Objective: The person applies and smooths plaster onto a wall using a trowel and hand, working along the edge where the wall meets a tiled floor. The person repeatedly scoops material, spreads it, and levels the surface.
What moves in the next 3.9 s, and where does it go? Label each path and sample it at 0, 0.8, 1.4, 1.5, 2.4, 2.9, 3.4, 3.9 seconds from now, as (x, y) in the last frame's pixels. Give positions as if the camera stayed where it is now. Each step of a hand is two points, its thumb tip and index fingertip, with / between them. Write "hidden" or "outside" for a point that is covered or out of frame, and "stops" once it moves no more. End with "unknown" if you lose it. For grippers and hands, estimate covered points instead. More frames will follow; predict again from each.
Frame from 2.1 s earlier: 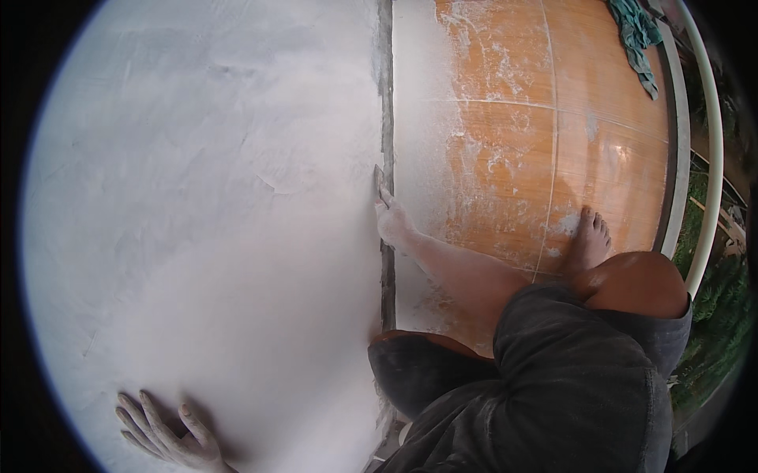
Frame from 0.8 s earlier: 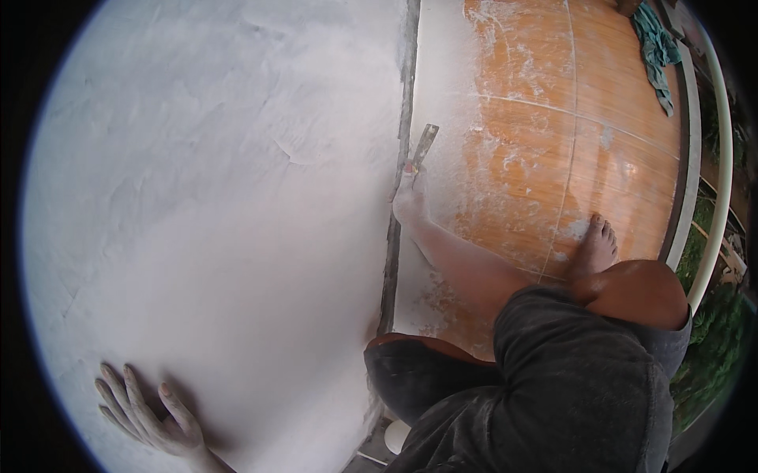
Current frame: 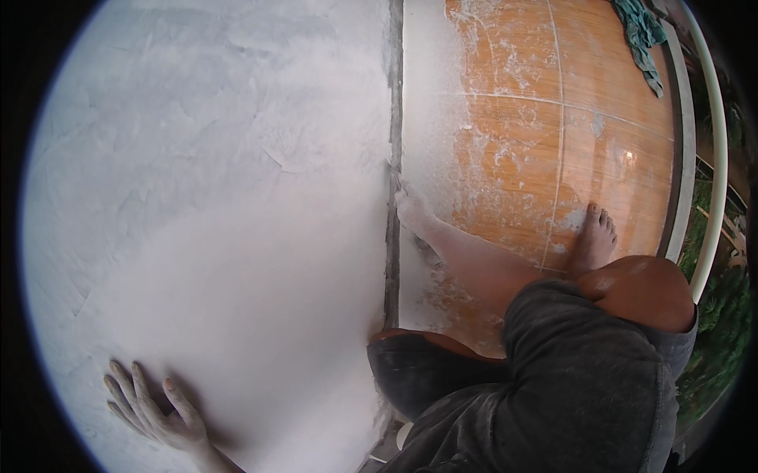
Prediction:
putty knife with pale handle: (397, 183) (393, 168) (393, 165) (389, 168) (393, 181) (394, 187) (401, 227) (388, 217)
right hand: (396, 188)/(397, 173) (389, 186)/(391, 171) (385, 172)/(390, 163) (384, 173)/(389, 166) (390, 188)/(394, 177) (385, 192)/(386, 187) (398, 226)/(397, 226) (385, 218)/(390, 201)

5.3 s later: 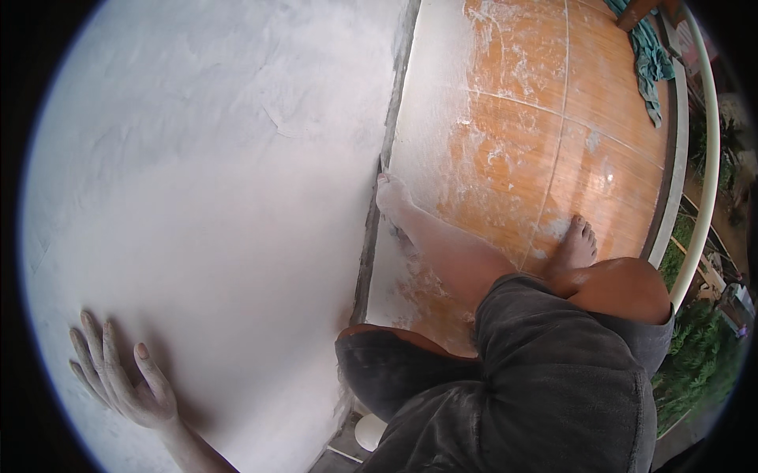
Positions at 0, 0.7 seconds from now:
putty knife with pale handle: (383, 173) (366, 220)
left hand: (125, 340)/(103, 318) (124, 362)/(100, 341)
right hand: (377, 177)/(378, 179) (375, 199)/(373, 192)

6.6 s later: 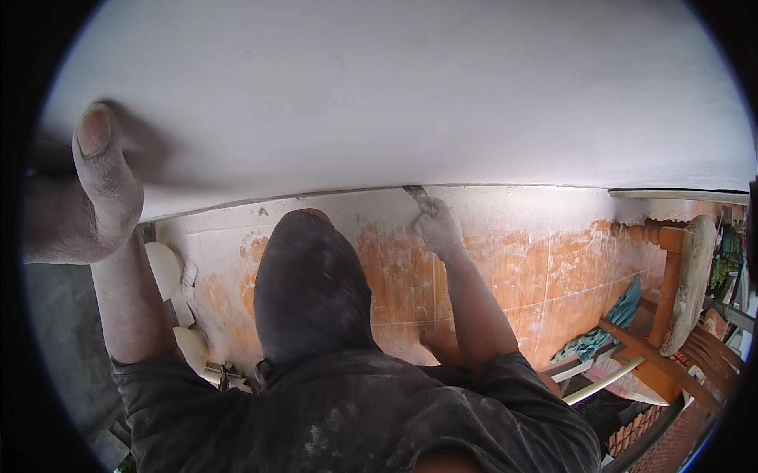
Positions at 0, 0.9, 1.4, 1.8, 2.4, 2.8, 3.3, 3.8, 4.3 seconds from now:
putty knife with pale handle: (422, 200) (382, 204) (351, 202) (415, 244) (476, 271) stops
dusty piece of sandpaper: (417, 226) (417, 226) (417, 226) (417, 226) (430, 198) (474, 210) (517, 183) (541, 188) (578, 169)
right hand: (419, 214)/(424, 197) (377, 219)/(383, 201) (340, 216)/(345, 204) (427, 261)/(428, 245) (410, 211)/(406, 198) (463, 207)/(464, 200) (515, 178)/(510, 177) (529, 169)/(529, 168) (572, 156)/(576, 161)

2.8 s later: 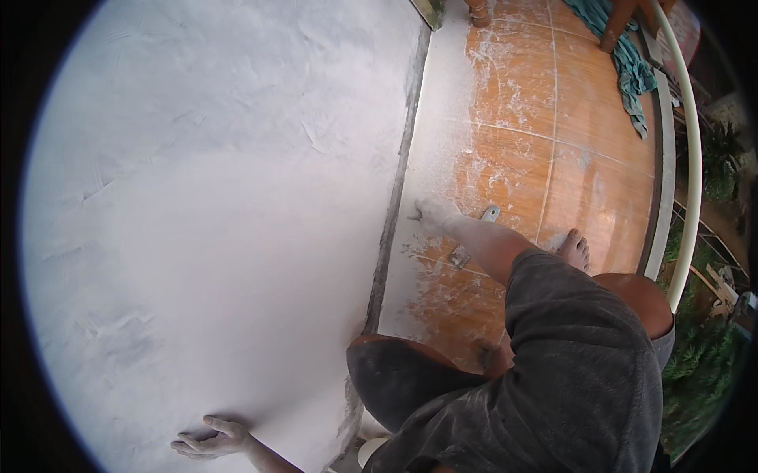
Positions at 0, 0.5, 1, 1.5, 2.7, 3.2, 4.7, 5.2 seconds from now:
dusty piece of sandpaper: (422, 212) (394, 169) (401, 142) (354, 125) (400, 102) (357, 97) (347, 93) (406, 90)
left hand: (201, 416)/(179, 433) (166, 398)/(142, 411) (169, 411)/(142, 424) (170, 416)/(148, 429) (259, 252)/(239, 225) (256, 248)/(237, 227) (254, 251)/(236, 239) (253, 254)/(239, 243)
right hand: (424, 216)/(419, 211) (396, 163)/(399, 164) (385, 150)/(388, 146) (350, 123)/(367, 104) (358, 115)/(370, 103) (346, 104)/(356, 86) (334, 100)/(339, 80) (384, 89)/(391, 83)

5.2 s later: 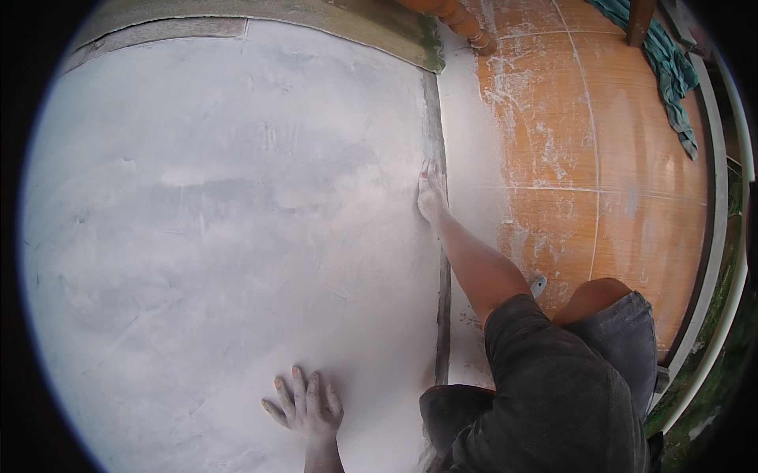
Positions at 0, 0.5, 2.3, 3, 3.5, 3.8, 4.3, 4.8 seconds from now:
dusty piece of sandpaper: (426, 177) (335, 213) (419, 180) (395, 190) (350, 221) (356, 204) (342, 204) (381, 192)
right hand: (404, 179)/(410, 162) (377, 194)/(383, 169) (380, 186)/(404, 156) (353, 212)/(380, 172) (333, 231)/(356, 184) (332, 220)/(355, 177) (320, 238)/(331, 188) (345, 212)/(368, 171)

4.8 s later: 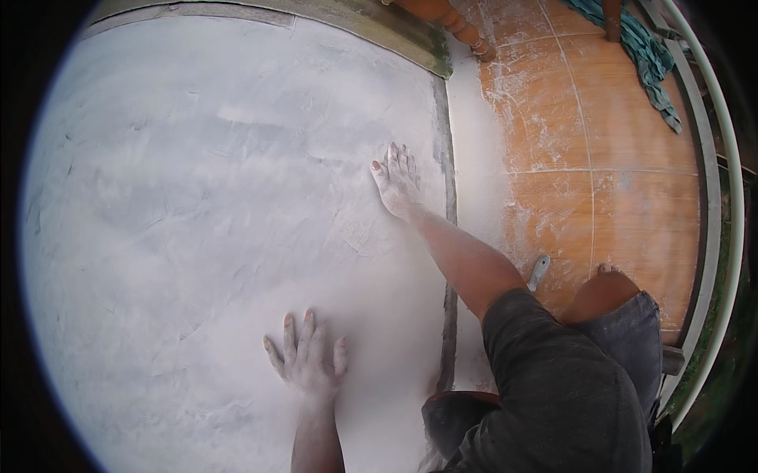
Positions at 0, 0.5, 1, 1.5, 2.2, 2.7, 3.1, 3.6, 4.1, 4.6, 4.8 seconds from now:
dusty piece of sandpaper: (394, 168) (358, 194) (399, 168) (354, 206) (332, 242) (436, 210) (433, 224) (394, 234) (439, 229) (426, 209) (413, 205)
right hand: (362, 182)/(384, 151) (353, 201)/(368, 164) (361, 186)/(381, 155) (349, 219)/(362, 175) (338, 252)/(349, 206) (378, 232)/(402, 202) (403, 223)/(425, 207) (395, 241)/(417, 214) (412, 223)/(436, 211) (407, 213)/(432, 196) (407, 213)/(435, 197)

